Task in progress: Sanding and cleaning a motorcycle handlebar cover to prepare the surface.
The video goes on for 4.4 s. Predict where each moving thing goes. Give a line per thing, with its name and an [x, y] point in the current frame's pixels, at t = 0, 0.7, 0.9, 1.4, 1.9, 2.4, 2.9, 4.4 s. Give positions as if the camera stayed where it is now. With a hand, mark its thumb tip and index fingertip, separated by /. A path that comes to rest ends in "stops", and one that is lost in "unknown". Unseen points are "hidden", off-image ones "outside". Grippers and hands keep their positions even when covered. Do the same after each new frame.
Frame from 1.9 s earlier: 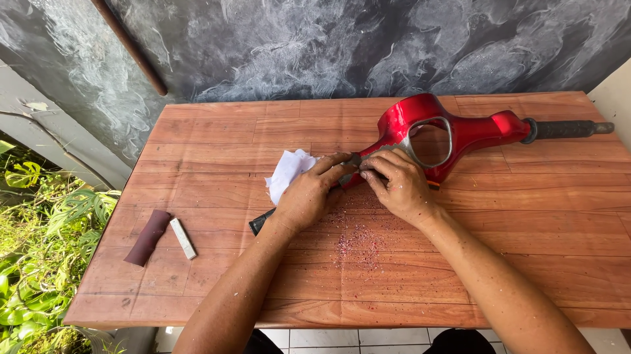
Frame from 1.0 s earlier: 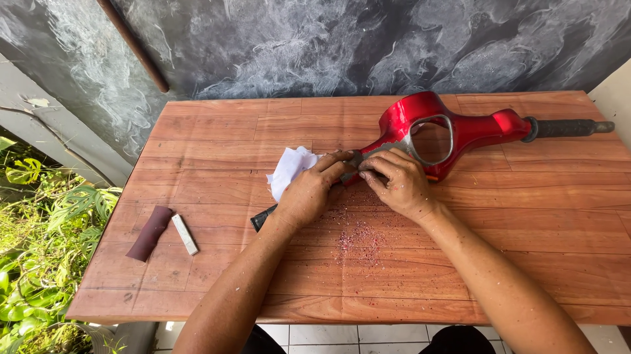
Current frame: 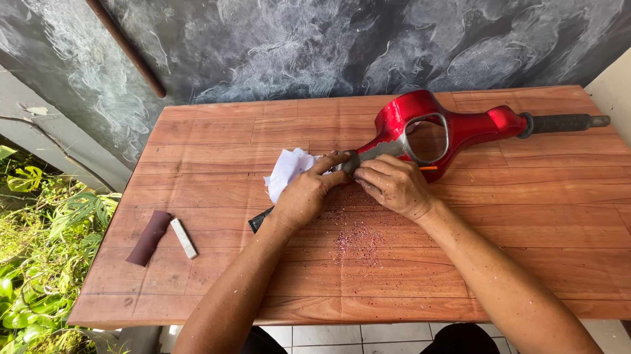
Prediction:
red motorcycle handlebar with cover: [422, 135] [421, 135] [420, 137] [423, 134] [421, 130] [422, 142] [421, 176] [425, 180]
orange utility knife: [426, 168] [423, 167] [427, 170] [429, 154] [469, 173] [476, 204] hidden [410, 151]
left hand: [344, 187]/[349, 181] [346, 186]/[351, 179] [343, 187]/[354, 170] [341, 187]/[349, 178] [345, 184]/[350, 155] [334, 191]/[339, 154] [321, 194]/[333, 163] [327, 189]/[332, 173]
right hand: [360, 177]/[357, 173] [359, 178]/[358, 177] [361, 172]/[358, 169] [366, 172]/[361, 171] [399, 155]/[399, 146] [400, 165]/[398, 163] [400, 196]/[400, 190] [340, 174]/[342, 171]

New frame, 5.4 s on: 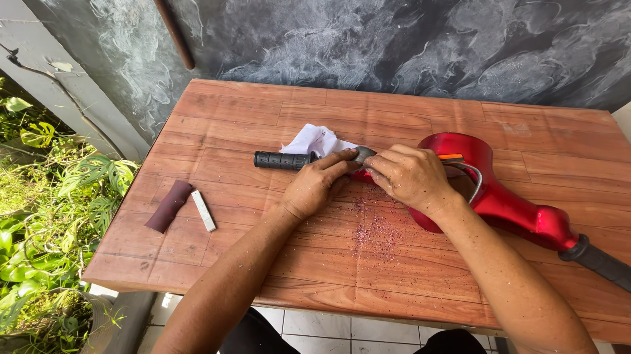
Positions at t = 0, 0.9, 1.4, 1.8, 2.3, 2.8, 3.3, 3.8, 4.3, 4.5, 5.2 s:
orange utility knife: [447, 158] [443, 159] [441, 167] [440, 171] [447, 153] [445, 147] [442, 141] [437, 143] [439, 143] [438, 145] [468, 146]
left hand: [349, 176]/[358, 169] [350, 175]/[358, 172] [350, 176]/[353, 175] [351, 173]/[353, 170] [351, 174]/[358, 166] [351, 176]/[359, 164] [354, 175]/[362, 169] [353, 176]/[360, 169] [356, 176]/[352, 178] [356, 175]/[359, 173] [362, 181]/[366, 153]
right hand: [371, 171]/[373, 166] [369, 176]/[370, 172] [364, 176]/[368, 173] [364, 175]/[366, 168] [371, 167]/[372, 163] [373, 162]/[372, 161] [374, 163]/[373, 164] [375, 165]/[374, 166] [373, 176]/[379, 175] [371, 171]/[376, 171] [396, 159]/[397, 155]

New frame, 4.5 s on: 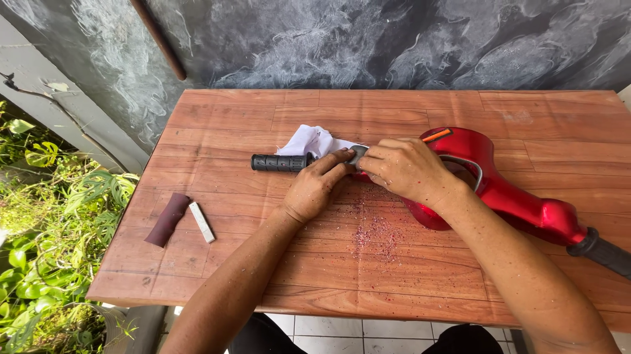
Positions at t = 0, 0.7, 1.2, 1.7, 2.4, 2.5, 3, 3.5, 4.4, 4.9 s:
orange utility knife: [433, 137] [463, 136] [485, 138] [492, 139] [458, 130] [439, 122] [437, 128] [438, 133] [440, 132] [437, 126]
left hand: [352, 173]/[354, 171] [359, 179]/[361, 150] [370, 161]/[363, 135] [416, 228]/[407, 169] [362, 176]/[368, 151] [358, 176]/[364, 156] [358, 167]/[361, 163] [354, 168]/[359, 165] [355, 173]/[363, 165] [354, 174]/[362, 169]
right hand: [366, 168]/[372, 168] [391, 155]/[391, 151] [409, 135]/[407, 130] [416, 131]/[409, 124] [394, 155]/[383, 155] [384, 158]/[374, 158] [373, 158]/[371, 157] [371, 162]/[375, 158] [374, 162]/[376, 161] [374, 165]/[376, 164]

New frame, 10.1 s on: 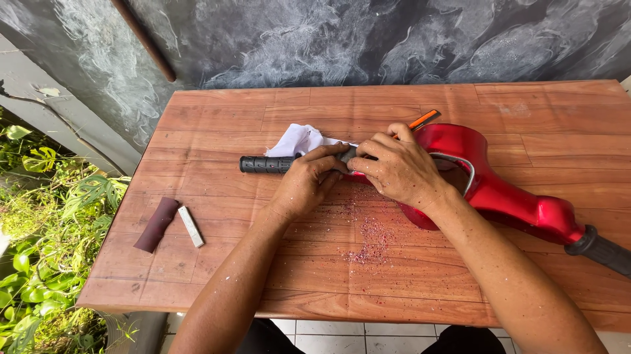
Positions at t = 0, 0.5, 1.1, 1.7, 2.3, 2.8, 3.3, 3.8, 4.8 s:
red motorcycle handlebar with cover: [449, 173] [448, 173] [448, 171] [448, 175] [451, 176] [448, 172] [449, 174] [446, 179] [429, 172]
orange utility knife: [419, 122] [419, 120] [418, 118] [425, 123] [428, 122] [429, 119] [426, 121] [450, 126] [469, 157]
left hand: [341, 174]/[346, 174] [341, 174]/[348, 173] [339, 175]/[348, 178] [346, 176]/[351, 163] [346, 175]/[352, 173] [344, 173]/[353, 170] [345, 176]/[350, 162] [349, 178]/[357, 157] [358, 193]/[358, 157]
right hand: [363, 169]/[358, 166] [362, 169]/[359, 166] [362, 171]/[363, 171] [368, 168]/[363, 165] [368, 167]/[365, 164] [372, 171]/[367, 168] [367, 173]/[365, 169] [382, 170]/[378, 165] [386, 166]/[378, 157]

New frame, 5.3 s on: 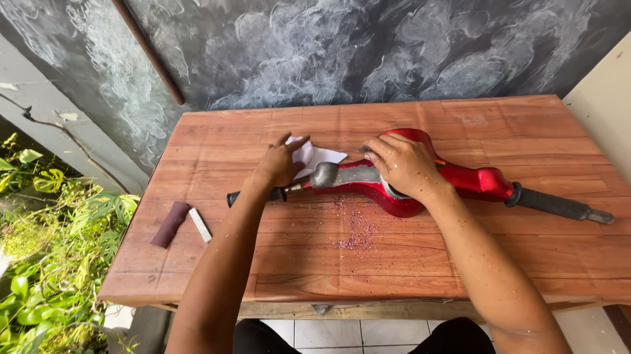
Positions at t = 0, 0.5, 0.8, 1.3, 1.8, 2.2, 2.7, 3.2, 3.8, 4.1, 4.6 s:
red motorcycle handlebar with cover: [406, 172] [409, 173] [409, 175] [402, 176] [386, 151] [382, 149] [379, 150] [371, 158] [364, 168] [365, 165] [371, 156]
orange utility knife: [440, 163] [465, 172] [471, 180] [485, 194] hidden hidden hidden [397, 171] [390, 172] [392, 170] hidden
white cloth: [309, 156] [343, 153] [352, 170] [308, 177] [314, 194] [343, 193] [341, 173] [323, 208] [336, 208] [344, 201] [349, 168]
left hand: [301, 165]/[309, 138] [354, 160]/[361, 142] [400, 199]/[404, 168] [319, 197]/[312, 160] [324, 213]/[309, 179] [355, 220]/[363, 203] [346, 186]/[347, 170] [347, 213]/[349, 204] [353, 229]/[354, 220] [364, 232]/[371, 206] [358, 195]/[365, 167]
right hand: [368, 156]/[369, 150] [403, 132]/[402, 126] [415, 135]/[419, 129] [403, 160]/[419, 146] [371, 162]/[369, 137] [371, 160]/[367, 140] [370, 168]/[369, 139] [372, 174]/[368, 145] [369, 185]/[363, 154] [372, 184]/[364, 153] [368, 173]/[360, 161]

